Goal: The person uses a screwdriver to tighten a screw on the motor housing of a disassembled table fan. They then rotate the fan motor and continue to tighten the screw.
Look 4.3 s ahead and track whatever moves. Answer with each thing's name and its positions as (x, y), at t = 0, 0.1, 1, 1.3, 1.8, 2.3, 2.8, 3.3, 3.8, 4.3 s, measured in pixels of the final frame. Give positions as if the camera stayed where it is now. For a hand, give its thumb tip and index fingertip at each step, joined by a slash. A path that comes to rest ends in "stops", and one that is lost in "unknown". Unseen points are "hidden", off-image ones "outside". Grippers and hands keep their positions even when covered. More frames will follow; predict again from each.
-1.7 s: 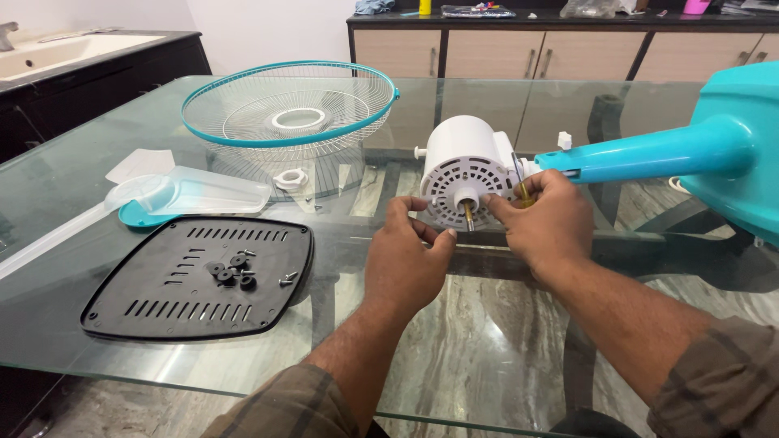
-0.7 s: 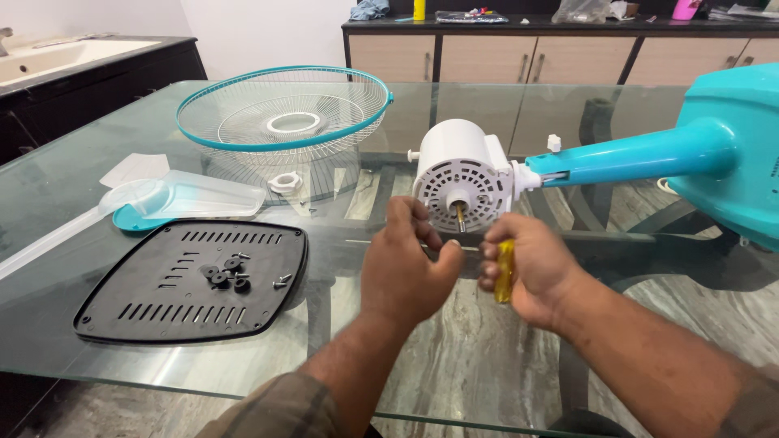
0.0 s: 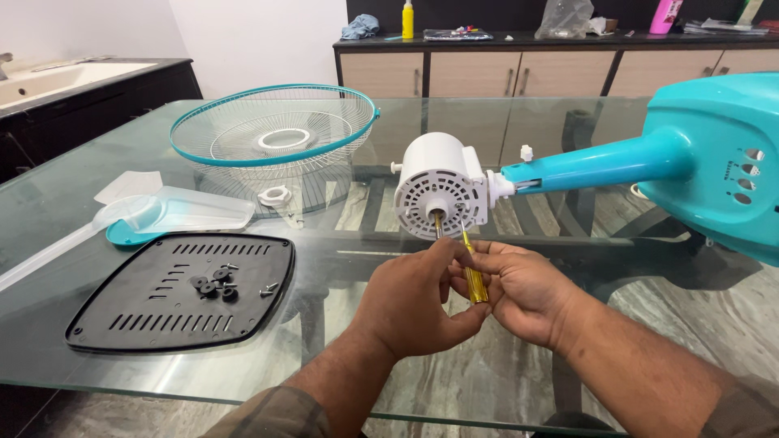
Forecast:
yellow-handled screwdriver: (472, 268) (472, 268) (471, 264) (470, 264) (467, 261) (466, 259) (464, 259) (462, 254) (463, 259) (461, 262)
left hand: (483, 313)/(464, 267) (480, 313)/(463, 268) (480, 299)/(459, 274) (478, 299)/(456, 275) (480, 298)/(473, 265) (478, 298)/(446, 263) (441, 249)/(471, 282) (472, 260)/(466, 279) (461, 264)/(467, 277) (453, 264)/(466, 273)

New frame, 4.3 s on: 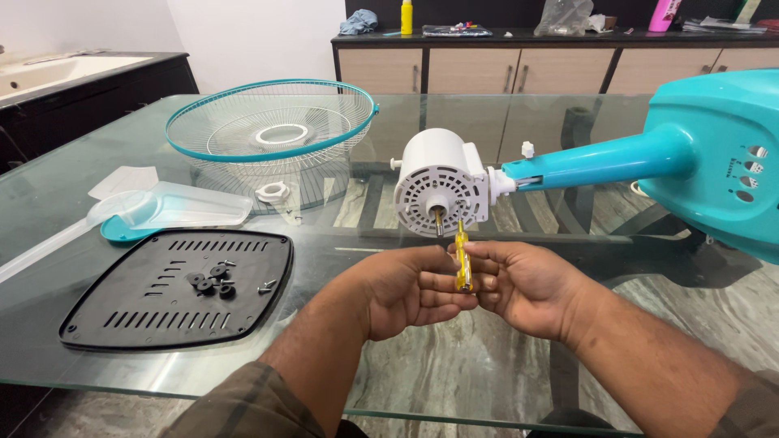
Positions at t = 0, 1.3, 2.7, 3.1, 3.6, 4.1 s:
left hand: (455, 260)/(467, 270) (461, 271)/(464, 272) (461, 271)/(455, 269) (466, 263)/(442, 264) (460, 264)/(461, 267) (459, 256)/(459, 269)
right hand: (473, 244)/(460, 253) (471, 249)/(453, 257) (461, 238)/(457, 252) (458, 241)/(462, 253) (461, 230)/(454, 251) (459, 240)/(457, 255)

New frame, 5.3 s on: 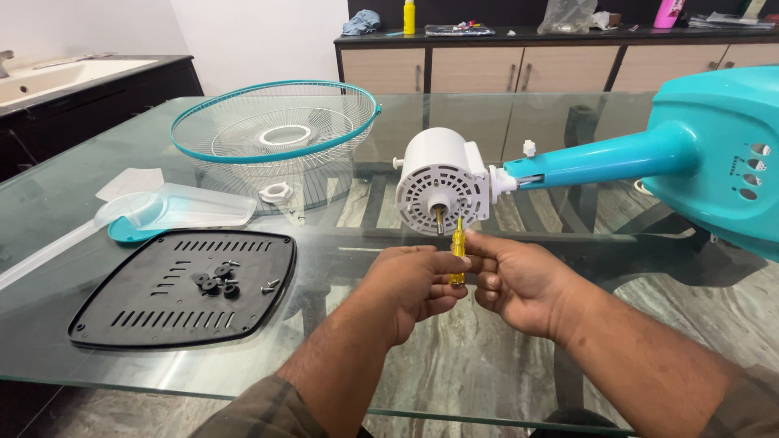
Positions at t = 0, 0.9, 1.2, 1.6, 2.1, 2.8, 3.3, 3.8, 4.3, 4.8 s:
yellow-handled screwdriver: (458, 251) (460, 244) (461, 244) (462, 247) (462, 248) (456, 245) (458, 245) (457, 240) (516, 233) (592, 250)
left hand: (466, 261)/(457, 262) (445, 241)/(457, 246) (461, 253)/(453, 250) (473, 255)/(438, 247) (460, 251)/(466, 261) (463, 244)/(457, 257) (457, 253)/(442, 257) (463, 250)/(416, 249) (489, 247)/(452, 257) (535, 307)/(506, 288)
right hand: (473, 232)/(465, 250) (470, 222)/(450, 243) (475, 229)/(455, 244) (462, 228)/(463, 245) (469, 230)/(456, 248) (464, 232)/(461, 248) (456, 227)/(455, 248) (463, 231)/(451, 247) (526, 221)/(502, 230) (582, 260)/(601, 261)

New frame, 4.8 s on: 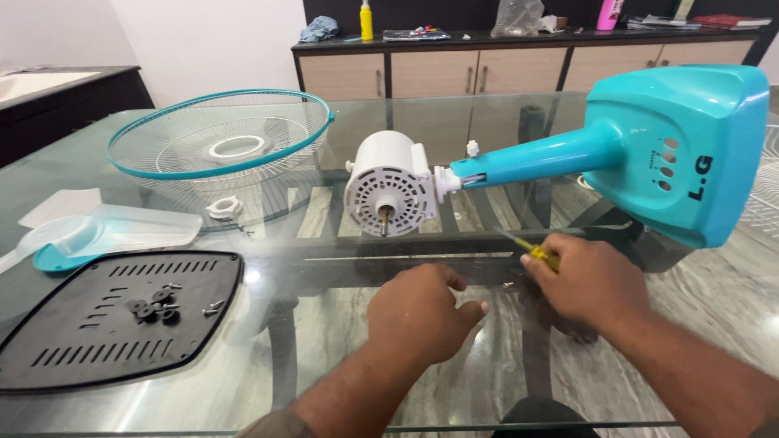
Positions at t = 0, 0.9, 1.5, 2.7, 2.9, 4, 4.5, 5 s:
yellow-handled screwdriver: (536, 251) (535, 254) (538, 251) (538, 251) (536, 253) (445, 247) (443, 254) (439, 250)
left hand: (482, 311)/(456, 294) (479, 271)/(472, 272) (364, 212)/(365, 215) (373, 215)/(377, 227) (389, 223)/(390, 228) (386, 237)/(386, 230) (393, 226)/(387, 230) (394, 223)/(378, 222)
right hand: (526, 261)/(544, 260) (525, 263)/(544, 266) (527, 261)/(549, 264) (525, 263)/(550, 271) (524, 266)/(549, 272) (447, 258)/(460, 253) (440, 264)/(457, 260) (436, 262)/(453, 257)

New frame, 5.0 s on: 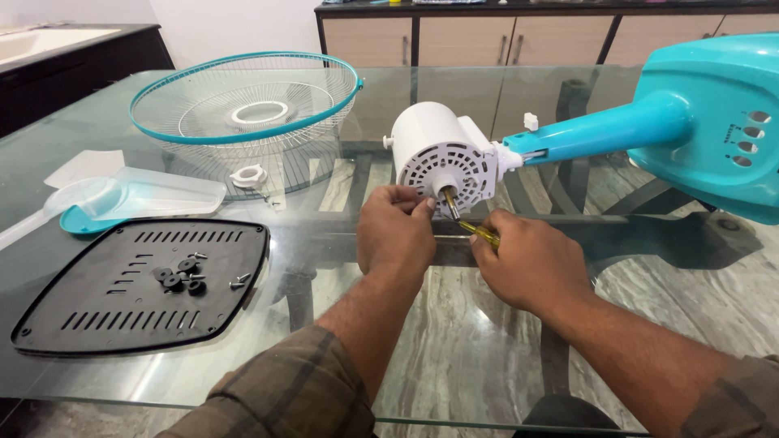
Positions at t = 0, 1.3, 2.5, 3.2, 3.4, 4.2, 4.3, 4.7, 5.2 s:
yellow-handled screwdriver: (478, 231) (480, 233) (480, 233) (479, 233) (480, 233) (463, 234) (465, 234) (475, 255) (469, 258)
left hand: (432, 200)/(413, 198) (426, 191)/(376, 190) (422, 184)/(389, 197) (423, 190)/(381, 189) (424, 190)/(379, 191) (425, 187)/(424, 199) (427, 188)/(424, 196) (435, 193)/(424, 206) (435, 197)/(428, 207)
right hand: (475, 244)/(493, 240) (474, 243)/(491, 240) (473, 243)/(488, 240) (474, 244)/(489, 241) (474, 245)/(489, 242) (473, 255)/(474, 257) (471, 255)/(475, 253) (461, 242)/(452, 248) (461, 236)/(444, 247)

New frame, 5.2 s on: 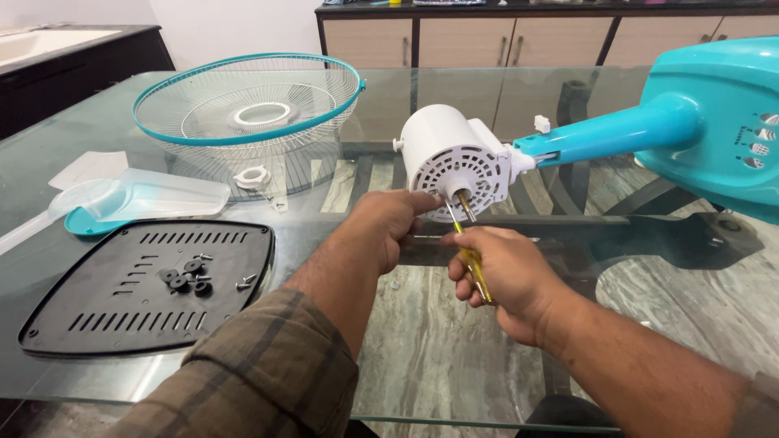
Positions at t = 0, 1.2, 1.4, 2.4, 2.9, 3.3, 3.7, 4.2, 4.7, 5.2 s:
yellow-handled screwdriver: (471, 258) (460, 251) (458, 251) (450, 251) (454, 253) (455, 254) (464, 252) (470, 249) (465, 250) (463, 249)
right hand: (463, 236)/(446, 247) (459, 218)/(438, 239) (456, 219)/(436, 241) (455, 232)/(437, 238) (449, 229)/(442, 234) (453, 228)/(443, 239) (449, 232)/(448, 235) (463, 219)/(448, 236) (452, 221)/(444, 239) (458, 218)/(441, 235)

